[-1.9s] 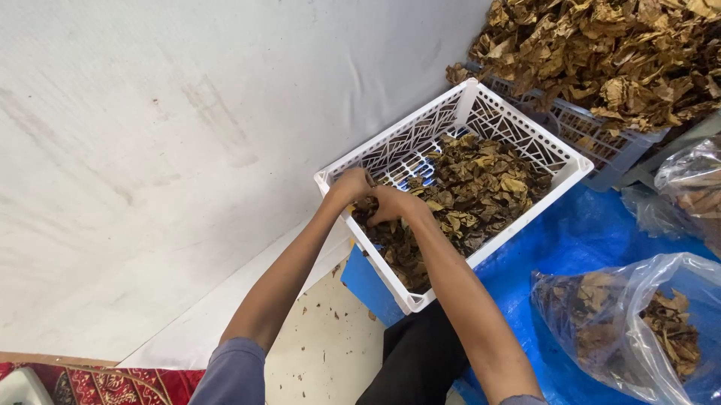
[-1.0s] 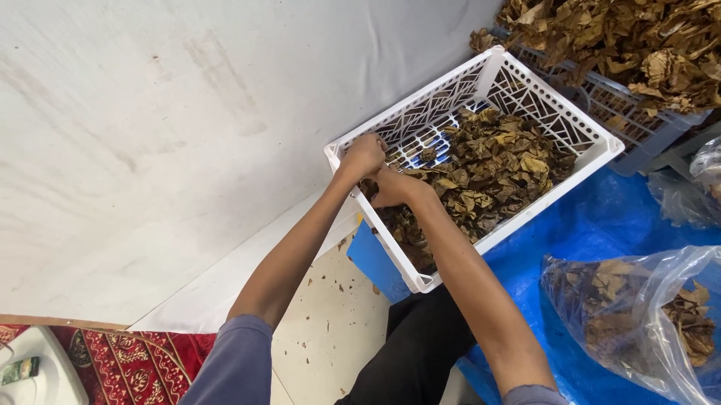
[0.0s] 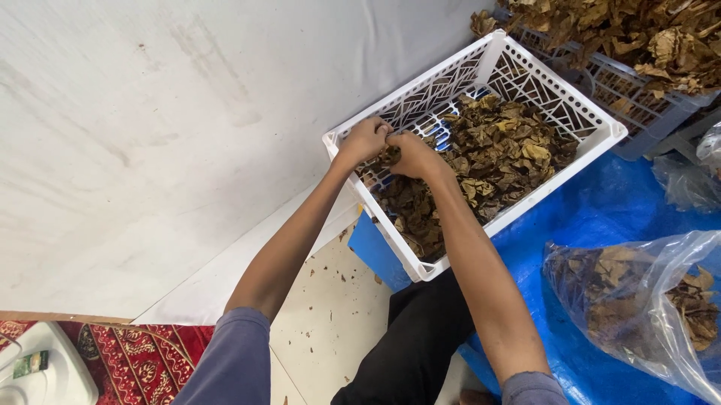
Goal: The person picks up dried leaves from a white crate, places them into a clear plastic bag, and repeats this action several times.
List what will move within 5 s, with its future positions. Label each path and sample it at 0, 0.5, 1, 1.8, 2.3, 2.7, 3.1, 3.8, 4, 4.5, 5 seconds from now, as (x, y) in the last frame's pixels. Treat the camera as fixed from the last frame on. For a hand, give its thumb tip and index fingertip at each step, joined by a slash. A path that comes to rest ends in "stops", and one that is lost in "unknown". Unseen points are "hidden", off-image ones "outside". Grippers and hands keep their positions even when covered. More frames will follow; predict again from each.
handful of dried leaves: (388, 155) (434, 137) (466, 136) outside outside outside outside outside outside hidden hidden
left hand: (382, 126)/(387, 126) (398, 119)/(396, 128) (437, 104)/(458, 90) outside outside outside outside outside outside outside (530, 197)/(542, 180)
right hand: (390, 171)/(387, 143) (425, 133)/(429, 122) (464, 114)/(478, 115) outside outside outside outside outside outside outside outside

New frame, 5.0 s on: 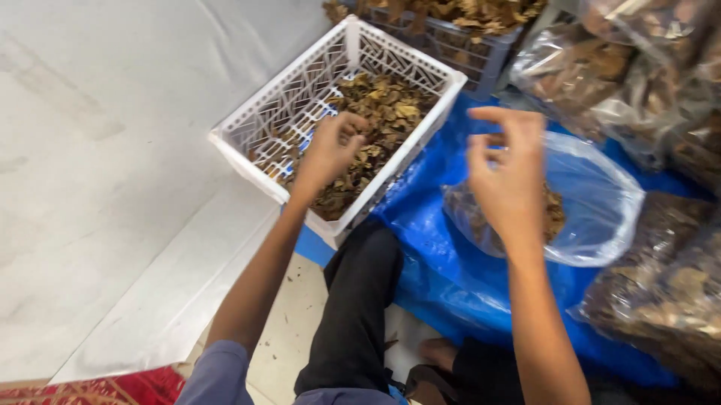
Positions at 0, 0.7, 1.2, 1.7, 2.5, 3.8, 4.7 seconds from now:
left hand: (359, 138)/(364, 123) (296, 155)/(294, 154) (296, 160)/(295, 155) (298, 144)/(299, 142) (290, 146)/(287, 150) (296, 156)/(280, 151) (302, 128)/(300, 137)
right hand: (481, 143)/(470, 112) (306, 138)/(308, 129) (303, 137)/(300, 135) (307, 140)/(303, 135) (300, 136)/(292, 129) (294, 140)/(299, 141) (314, 153)/(308, 132)

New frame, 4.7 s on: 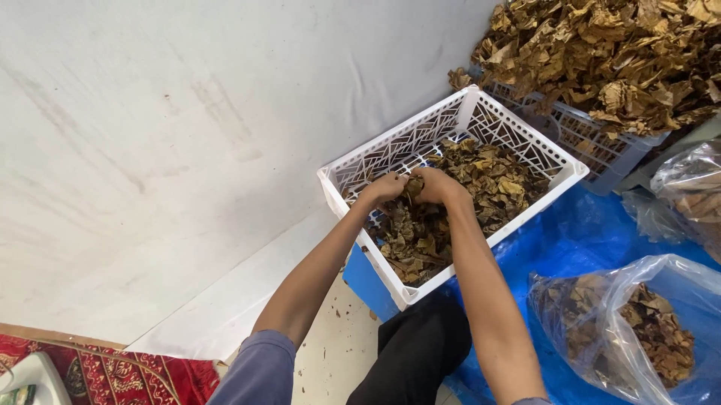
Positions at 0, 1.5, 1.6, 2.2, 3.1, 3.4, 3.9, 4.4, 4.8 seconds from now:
handful of dried leaves: (410, 189) (423, 176) (422, 177) (422, 175) (427, 171) (431, 160) (440, 159) (441, 162) (450, 162)
left hand: (407, 174)/(398, 179) (411, 153)/(396, 161) (411, 153)/(395, 162) (411, 154)/(399, 165) (409, 154)/(404, 166) (411, 152)/(419, 160) (430, 147)/(452, 147) (435, 146)/(461, 145) (428, 146)/(451, 144)
right hand: (413, 202)/(410, 177) (424, 157)/(429, 155) (424, 157)/(431, 156) (424, 156)/(426, 161) (428, 143)/(425, 151) (444, 129)/(434, 137) (452, 122)/(445, 127) (444, 136)/(444, 140) (492, 168)/(465, 166)

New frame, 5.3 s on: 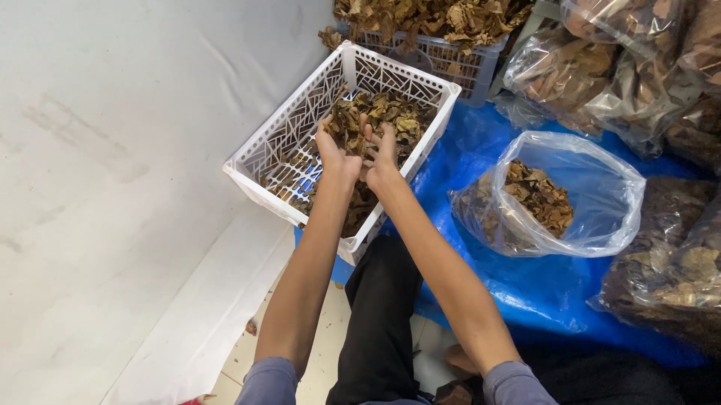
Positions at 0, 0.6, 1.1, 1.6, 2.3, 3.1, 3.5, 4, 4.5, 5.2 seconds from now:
clear plastic bag: (548, 199) (548, 199) (548, 199) (548, 199) (548, 199) (542, 206) (557, 206) (558, 205) (562, 192) (568, 200)
handful of dried leaves: (350, 129) (386, 124) (557, 162) (573, 181) (560, 187) (534, 195) hidden hidden hidden hidden
left hand: (333, 117)/(347, 110) (359, 106)/(368, 98) (536, 133)/(546, 132) (582, 146)/(570, 151) (596, 179)/(568, 156) (511, 186)/(521, 157) (524, 195)/(538, 176) (519, 183)/(531, 171) (514, 183)/(521, 174) (515, 183)/(519, 182)
right hand: (382, 123)/(363, 130) (409, 120)/(401, 121) (606, 171)/(588, 152) (615, 177)/(603, 178) (588, 188)/(581, 179) (538, 217)/(553, 196) (495, 198)/(501, 185) (503, 193)/(506, 189) (513, 186)/(518, 189) (523, 217)/(516, 194)

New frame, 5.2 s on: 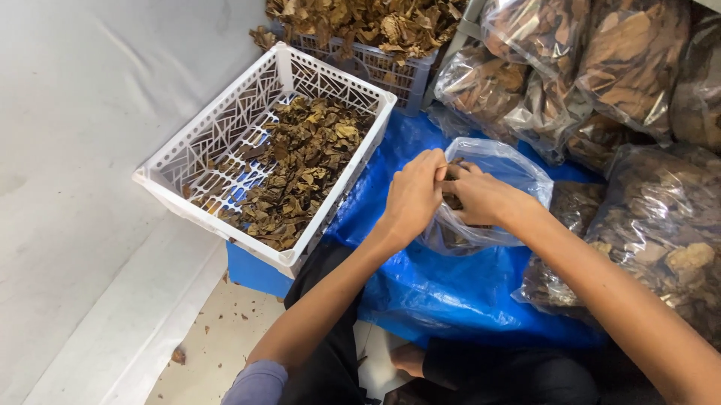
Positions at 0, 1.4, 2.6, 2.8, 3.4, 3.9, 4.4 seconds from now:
clear plastic bag: (482, 197) (485, 201) (478, 212) (480, 214) (476, 212) (445, 218) (437, 216)
left hand: (433, 180)/(434, 179) (438, 191)/(453, 164) (444, 197)/(439, 172) (440, 203)/(438, 178) (433, 214)/(440, 191) (441, 173)/(434, 154) (439, 152)/(446, 142)
right hand: (448, 214)/(442, 194) (444, 228)/(454, 192) (460, 223)/(464, 188) (461, 237)/(463, 203) (485, 213)/(488, 178) (469, 200)/(460, 190) (456, 185)/(458, 181)

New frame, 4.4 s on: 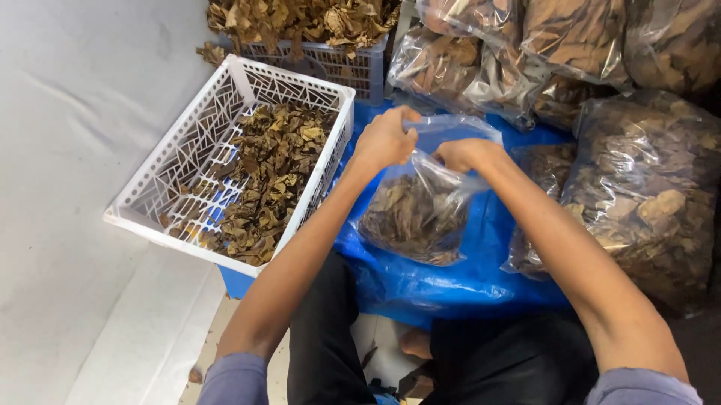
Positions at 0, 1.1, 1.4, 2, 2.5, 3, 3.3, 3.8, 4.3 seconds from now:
clear plastic bag: (421, 197) (429, 204) (423, 194) (432, 185) (432, 187) (436, 188) (441, 192) (443, 198) (443, 198)
left hand: (409, 133)/(416, 121) (415, 170)/(413, 162) (388, 164)/(395, 156) (388, 127)/(385, 131) (396, 129)/(394, 126) (422, 122)/(418, 117) (432, 123)/(418, 116) (427, 133)/(405, 113) (212, 164)/(216, 150)
right hand: (438, 161)/(442, 157) (456, 183)/(449, 162) (466, 162)/(480, 154) (519, 165)/(517, 149) (512, 158)/(513, 153) (509, 146)/(513, 148) (508, 131)/(523, 129) (497, 138)/(522, 124) (314, 180)/(315, 146)

